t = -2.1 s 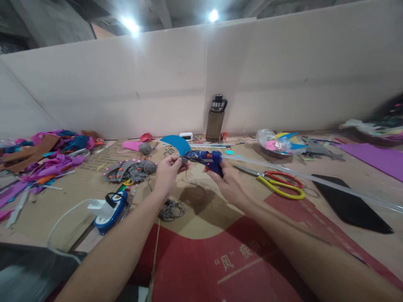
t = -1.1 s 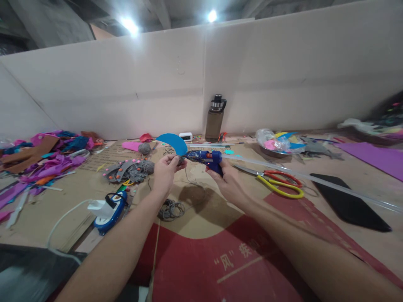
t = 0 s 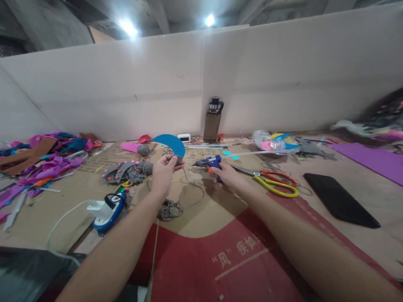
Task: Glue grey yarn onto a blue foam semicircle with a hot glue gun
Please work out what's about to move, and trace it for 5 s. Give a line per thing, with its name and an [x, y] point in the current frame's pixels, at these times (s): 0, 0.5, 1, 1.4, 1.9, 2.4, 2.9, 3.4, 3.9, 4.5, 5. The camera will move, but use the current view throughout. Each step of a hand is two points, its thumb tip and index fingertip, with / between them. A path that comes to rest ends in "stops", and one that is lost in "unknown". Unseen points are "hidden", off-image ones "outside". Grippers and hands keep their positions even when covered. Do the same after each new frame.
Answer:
blue foam crescent: [171, 142] [181, 145] [183, 144] [183, 145] [193, 150] [201, 157] [205, 160] [204, 158] [200, 152] [187, 145] [185, 147]
blue hot glue gun: [210, 164] [199, 168] [199, 168] [199, 168] [199, 168] [199, 168] [199, 168] [199, 168] [199, 168] [209, 169] [219, 151]
left hand: [178, 155]/[178, 157] [184, 159]/[185, 157] [187, 159]/[186, 159] [190, 160]/[188, 160] [194, 163]/[191, 163] [200, 166]/[199, 166] [196, 167]/[193, 168] [195, 164]/[192, 164] [186, 158]/[185, 159] [175, 152]/[173, 154] [173, 154]/[172, 156]
right hand: [211, 168]/[211, 171] [190, 171]/[194, 160] [200, 160]/[201, 166] [199, 162]/[200, 165] [198, 164]/[197, 164] [200, 162]/[202, 167] [198, 167]/[198, 170] [200, 168]/[200, 171] [196, 181]/[194, 188] [216, 177]/[216, 172] [219, 164]/[219, 156]

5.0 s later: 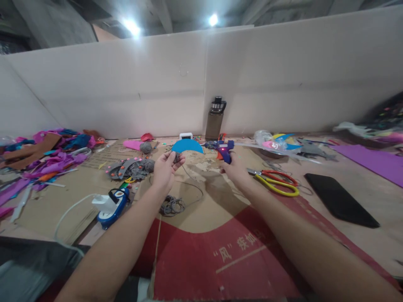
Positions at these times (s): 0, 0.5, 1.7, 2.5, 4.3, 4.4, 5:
blue foam crescent: [188, 145] [190, 150] [189, 149] [189, 147] [196, 148] [201, 151] [199, 154]
blue hot glue gun: [221, 149] hidden [208, 154] [208, 155] [207, 162] [207, 162] hidden
left hand: [176, 151]/[175, 153] [182, 154]/[180, 156] [187, 155]/[183, 157] [184, 154]/[182, 155] [185, 155]/[184, 153] [190, 157]/[190, 156] [193, 159]/[192, 159]

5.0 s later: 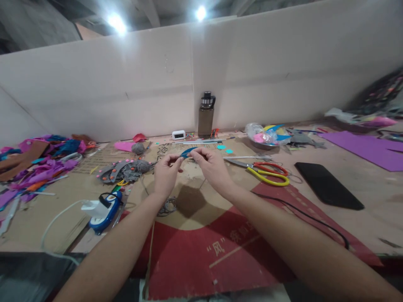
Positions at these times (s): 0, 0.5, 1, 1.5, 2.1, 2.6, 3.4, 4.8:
blue foam crescent: [189, 152] [190, 149] [192, 148] [195, 148] [201, 150] [180, 156] [179, 149] [166, 145]
left hand: [184, 157]/[182, 158] [180, 156]/[180, 156] [182, 156]/[180, 157] [183, 156]/[181, 157] [187, 158]/[187, 162] [190, 161]/[189, 162] [190, 161]/[185, 161] [175, 156]/[176, 158]
right hand: [192, 152]/[189, 157] [192, 159]/[190, 163] [194, 157]/[191, 161] [194, 156]/[190, 158] [193, 158]/[193, 161] [191, 160]/[194, 163] [196, 160]/[197, 161] [210, 168]/[209, 164]

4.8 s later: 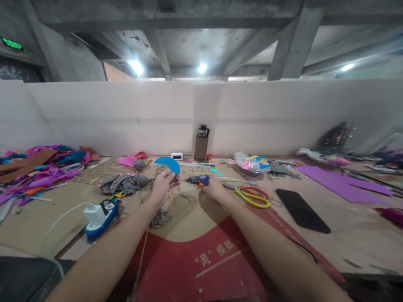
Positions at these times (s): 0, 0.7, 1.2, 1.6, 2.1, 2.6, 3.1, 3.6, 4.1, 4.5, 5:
blue foam crescent: [169, 163] [170, 164] [170, 163] [170, 163] [169, 163] [167, 162] [166, 161] [168, 162] [165, 160] [163, 159] [178, 161]
blue hot glue gun: [200, 180] [199, 167] [195, 172] [194, 174] [194, 174] [194, 174] [195, 173] [194, 173] [195, 172] [196, 172] [195, 184]
left hand: [175, 173]/[175, 175] [177, 173]/[176, 175] [178, 174]/[177, 177] [178, 174]/[178, 177] [177, 173]/[177, 176] [175, 172]/[175, 175] [174, 171]/[174, 174] [177, 172]/[176, 176] [173, 170]/[174, 173] [171, 170]/[172, 171] [183, 174]/[182, 174]
right hand: [205, 188]/[204, 184] [198, 177]/[198, 168] [196, 182]/[194, 172] [196, 183]/[193, 173] [196, 182]/[195, 172] [197, 182]/[195, 173] [198, 181]/[196, 170] [197, 182]/[195, 171] [197, 181]/[196, 170] [198, 180]/[197, 169] [192, 182]/[194, 177]

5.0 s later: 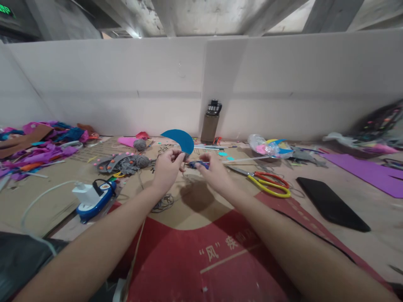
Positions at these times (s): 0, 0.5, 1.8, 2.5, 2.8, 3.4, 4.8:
blue foam crescent: [179, 138] [181, 138] [202, 148] [203, 143] [208, 144] [219, 142] [201, 153]
left hand: [186, 154]/[185, 154] [188, 154]/[188, 154] [195, 158]/[197, 161] [194, 158]/[194, 158] [194, 158]/[194, 157] [182, 153]/[184, 157] [184, 160]/[187, 156]
right hand: [196, 164]/[198, 158] [198, 154]/[200, 159] [195, 160]/[197, 163] [198, 161]/[197, 164] [198, 160]/[200, 159] [206, 154]/[208, 154] [200, 162]/[210, 149]

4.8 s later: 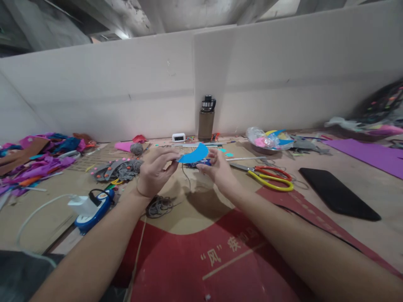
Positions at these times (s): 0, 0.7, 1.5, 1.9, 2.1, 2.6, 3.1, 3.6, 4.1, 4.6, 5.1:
blue foam crescent: [196, 154] [198, 163] [199, 156] [179, 139] [179, 140] [185, 145] [185, 145] [184, 144] [184, 144] [182, 145] [175, 150]
blue hot glue gun: [203, 164] [203, 164] [203, 164] [203, 164] [203, 164] [203, 164] [203, 164] [203, 164] [202, 164] [212, 133] [201, 146]
left hand: [180, 163]/[181, 159] [182, 168]/[186, 162] [186, 161]/[185, 161] [172, 150]/[170, 153] [172, 150]/[171, 153] [177, 154]/[176, 157] stops
right hand: [197, 163]/[207, 149] [199, 167]/[200, 148] [198, 163]/[203, 139] [209, 150]/[211, 154] [206, 152]/[209, 156] [203, 158]/[208, 161] [202, 163]/[206, 160] [200, 166]/[203, 163] [207, 175]/[209, 172] [212, 154]/[213, 146] [197, 162]/[198, 152]

